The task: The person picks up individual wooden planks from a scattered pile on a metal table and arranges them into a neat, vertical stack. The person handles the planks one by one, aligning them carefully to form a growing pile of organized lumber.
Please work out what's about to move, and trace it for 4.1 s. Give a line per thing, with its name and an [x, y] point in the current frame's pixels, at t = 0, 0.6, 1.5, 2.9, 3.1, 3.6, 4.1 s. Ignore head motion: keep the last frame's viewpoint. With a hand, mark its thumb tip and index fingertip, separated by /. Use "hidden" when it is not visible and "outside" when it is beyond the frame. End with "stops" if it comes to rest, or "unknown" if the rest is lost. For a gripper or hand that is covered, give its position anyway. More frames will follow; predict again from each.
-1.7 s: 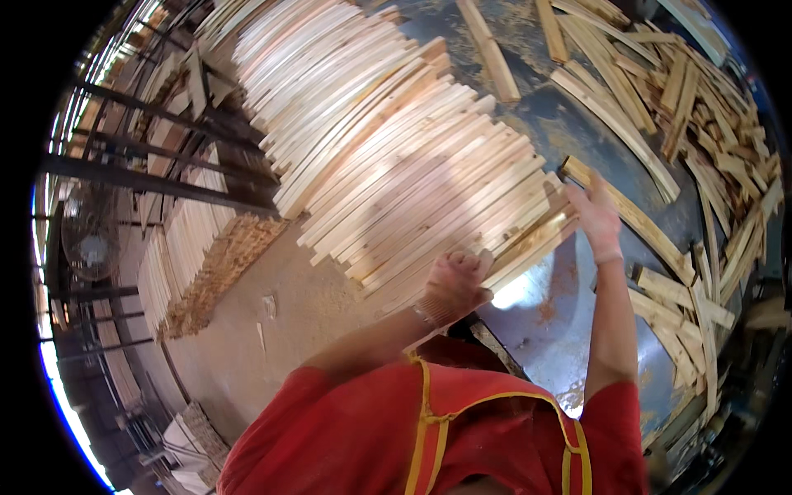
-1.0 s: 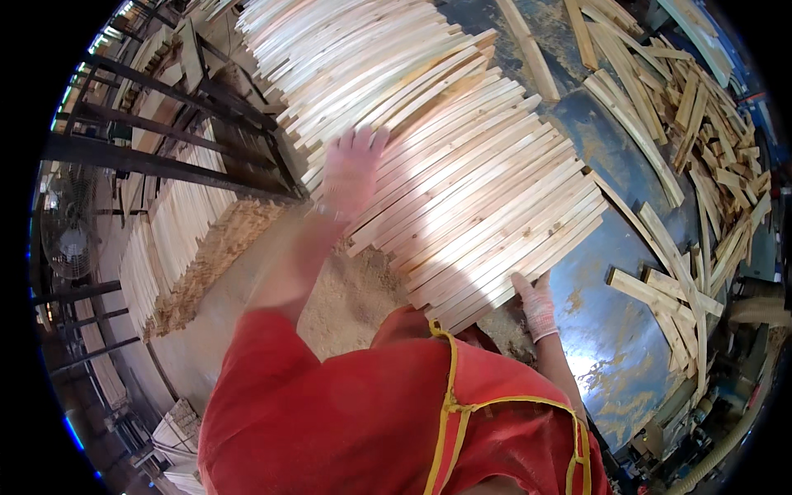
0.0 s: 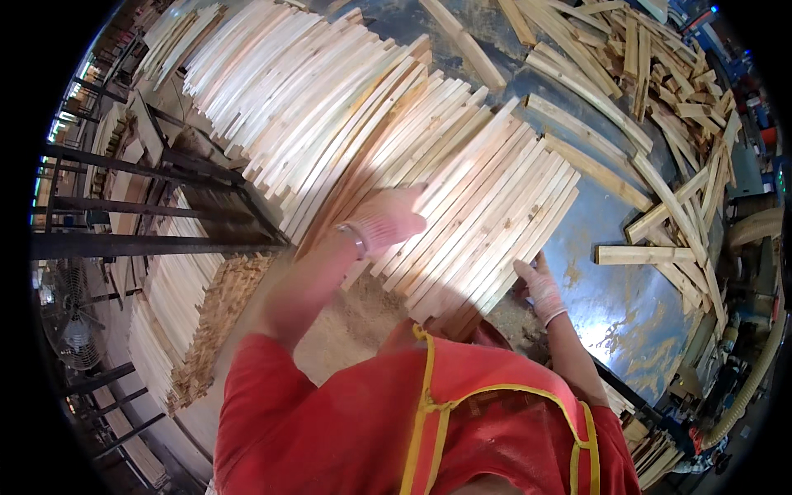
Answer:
bundle of wooden planks: [489, 223] [481, 239] [528, 210] hidden hidden hidden hidden
wooden plank: [668, 204] [668, 204] [668, 204] [565, 92] [570, 132] [540, 134] [484, 154]
wooden plank: hidden hidden hidden [652, 201] [652, 201] [622, 198] [485, 167]
left hand: [413, 221]/[410, 186] [364, 280]/[369, 282] [482, 279]/[455, 227] [378, 220]/[379, 173] [467, 234]/[459, 186] [467, 220]/[464, 181] [437, 245]/[433, 212]
right hand: [512, 262]/[531, 242] [496, 263]/[517, 242] [545, 249]/[536, 238] [573, 146]/[588, 143] [552, 174]/[557, 167] [598, 211]/[623, 205] [442, 232]/[456, 225]

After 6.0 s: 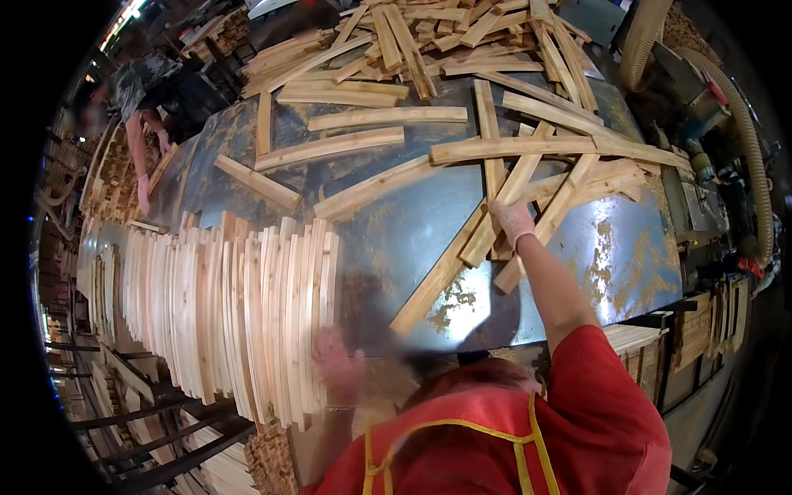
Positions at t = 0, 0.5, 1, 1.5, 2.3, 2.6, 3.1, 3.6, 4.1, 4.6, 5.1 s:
wooden plank: [439, 270] [429, 288] [375, 308] hidden hidden hidden hidden hidden hidden hidden hidden
wooden plank: [507, 192] [474, 212] [397, 289] [341, 283] hidden hidden hidden hidden hidden hidden hidden
wooden plank: [520, 148] [471, 212] [441, 261] [345, 310] hidden hidden hidden hidden hidden hidden hidden
wooden plank: hidden [449, 280] [449, 280] [449, 280] [400, 298] [372, 303] [358, 291] hidden hidden hidden hidden
wooden plank: hidden [587, 158] [587, 158] [587, 158] [403, 208] [390, 302] [368, 293] hidden hidden hidden hidden
knotty wooden plank: [377, 186] [377, 186] [377, 186] [377, 186] [377, 186] [377, 186] [368, 173] [389, 221] [410, 280] [384, 280] [337, 265]
wooden plank: hidden hidden hidden hidden hidden hidden [482, 234] [482, 234] [482, 234] [482, 234] [458, 206]
left hand: [355, 352]/[332, 330] [432, 330]/[416, 300] [375, 402]/[360, 377] [360, 373]/[332, 351] [394, 377]/[378, 359] [392, 397]/[380, 378] [374, 367]/[351, 346] [368, 371]/[349, 351] [372, 368]/[349, 342] [408, 345]/[419, 332] [360, 343]/[362, 326]
right hand: [493, 202]/[509, 202] [464, 232]/[460, 202] [445, 228]/[435, 232] [386, 320]/[375, 302] [432, 226]/[430, 193] [387, 287]/[398, 277] [440, 205]/[442, 178] [453, 254]/[438, 269] [428, 368]/[426, 364] [461, 283]/[450, 264] [457, 217]/[460, 208]

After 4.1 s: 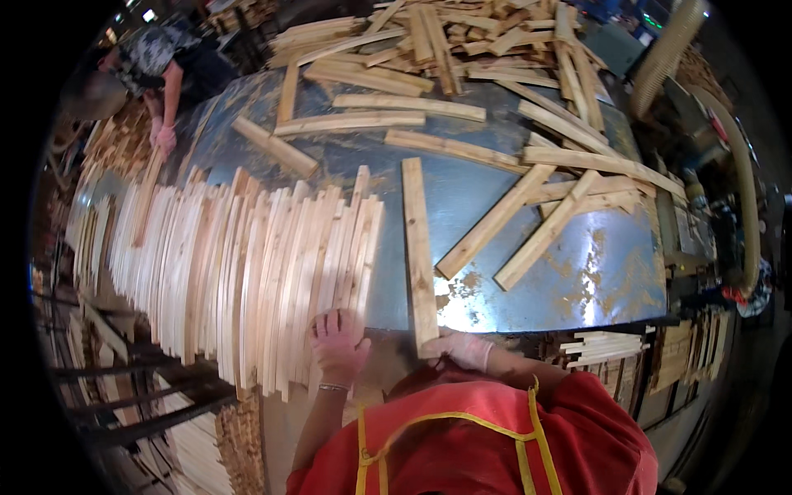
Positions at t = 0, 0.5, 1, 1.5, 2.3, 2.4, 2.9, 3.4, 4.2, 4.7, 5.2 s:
knotty wooden plank: [420, 254] [392, 253] [351, 229] [339, 234] [455, 184] [454, 175] [372, 224] [304, 246] stops
wooden plank: [495, 220] [495, 220] [474, 193] [373, 285] [367, 311] [367, 311] [367, 311] [395, 338] hidden hidden hidden
wooden plank: [548, 230] [548, 230] [548, 230] [548, 230] [548, 230] [548, 230] [540, 248] [447, 275] [399, 269] hidden hidden
wooden plank: hidden hidden hidden hidden [436, 164] [436, 164] [436, 164] [436, 164] [436, 164] [431, 143] [394, 273]
left hand: [364, 341]/[345, 311] [406, 320]/[416, 311] [361, 309]/[363, 295] [353, 320]/[355, 308] [354, 288]/[325, 270] [407, 285]/[384, 269] [358, 291]/[388, 287] [418, 331]/[401, 302] [393, 300]/[369, 274] [381, 322]/[371, 300] [328, 318]/[306, 299]
right hand: [422, 346]/[419, 343] [464, 266]/[455, 248] [470, 204]/[471, 199] [381, 319]/[374, 310] [452, 256]/[441, 249] [445, 257]/[433, 248] [539, 260]/[527, 232] [442, 244]/[442, 247] [401, 295]/[415, 308] [432, 147]/[426, 149] [389, 343]/[401, 317]

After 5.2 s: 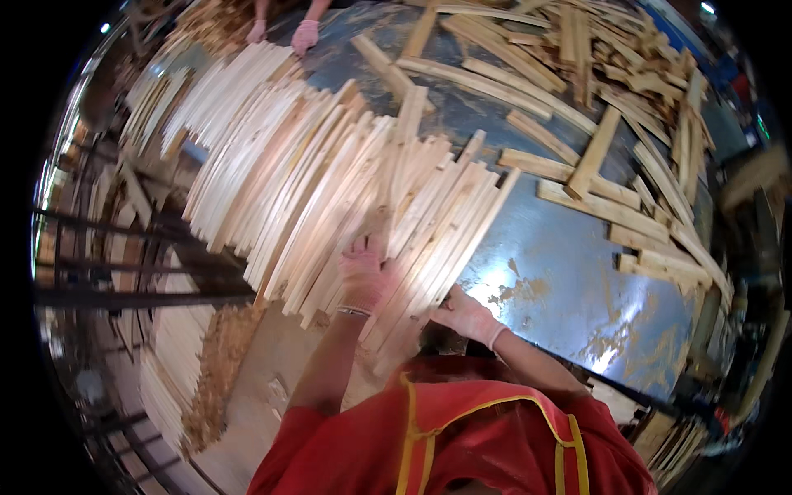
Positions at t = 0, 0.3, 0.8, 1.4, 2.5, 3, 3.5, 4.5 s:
knotty wooden plank: [392, 179] [523, 260] [613, 411] [591, 413] hidden hidden hidden hidden
wooden plank: [474, 245] [496, 232] hidden hidden hidden hidden hidden hidden
wooden plank: [594, 151] [594, 151] [594, 151] [610, 179] [482, 243] hidden hidden hidden
wooden plank: [390, 72] [390, 72] [390, 72] [390, 72] [390, 72] [393, 72] [497, 90] [492, 245]
left hand: [392, 260]/[377, 233] [427, 315]/[442, 291] [539, 207]/[540, 172] [572, 233]/[555, 206] [459, 312]/[449, 278] [452, 305]/[461, 285] [458, 299]/[463, 280] [347, 329]/[352, 329]
right hand: [439, 310]/[457, 289] [526, 297]/[544, 253] [592, 421]/[590, 418] [573, 412]/[570, 414] [465, 297]/[466, 287] [419, 120]/[426, 105] [526, 174]/[514, 164] [460, 280]/[480, 266]

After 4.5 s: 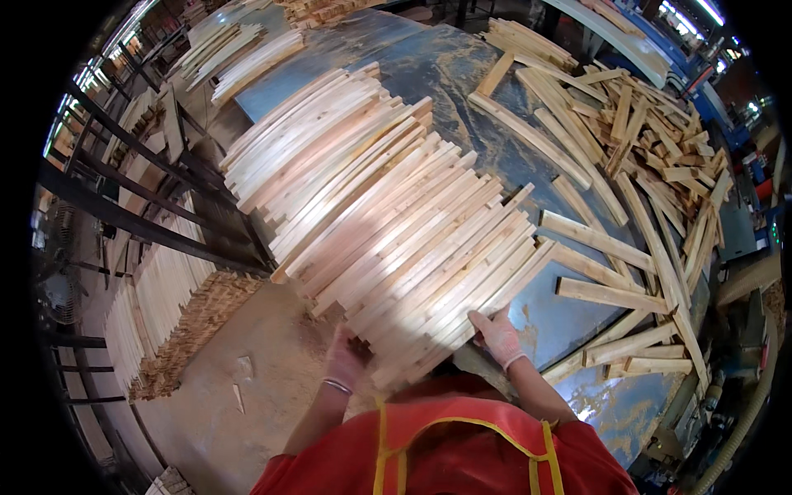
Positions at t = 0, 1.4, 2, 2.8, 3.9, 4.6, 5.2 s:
bundle of wooden planks: [452, 295] [398, 175] [450, 75] [392, 173] [396, 167] stops
wooden plank: hidden hidden hidden hidden [542, 284] [472, 240] hidden
wooden plank: hidden hidden hidden hidden hidden [482, 249] [406, 195]
left hand: [348, 330]/[352, 332] [328, 264]/[321, 263] [406, 93]/[404, 84] [346, 167]/[357, 160] [497, 306]/[508, 271] [413, 261]/[419, 235] [397, 249]/[404, 212]
right hand: [473, 311]/[491, 304] [413, 187]/[437, 192] [454, 100]/[504, 97] [397, 226]/[416, 208] [443, 311]/[461, 301] [480, 257]/[483, 252] [401, 212]/[411, 210]

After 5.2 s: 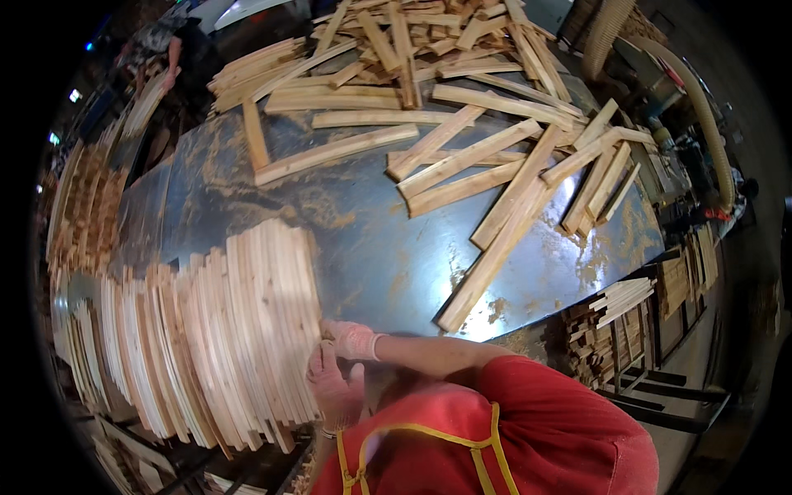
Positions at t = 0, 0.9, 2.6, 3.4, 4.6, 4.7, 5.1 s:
wooden plank: [497, 254] [368, 278] [433, 223] [331, 304] hidden hidden hidden
wooden plank: [517, 186] [493, 217] [463, 216] [353, 292] [349, 309] [349, 309] hidden
wooden plank: hidden hidden [521, 215] [512, 229] [340, 313] [324, 323] [295, 301]
left hand: [360, 367]/[329, 341] [373, 339]/[360, 323] [451, 311]/[431, 289] [390, 365]/[363, 340] [368, 355]/[341, 337] [356, 359]/[330, 335] [294, 361]/[272, 347]
right hand: [327, 340]/[328, 323] [474, 247]/[479, 234] [453, 257]/[435, 252] [503, 256]/[483, 234] [395, 358]/[379, 343] [404, 358]/[382, 337] [491, 216]/[488, 197]

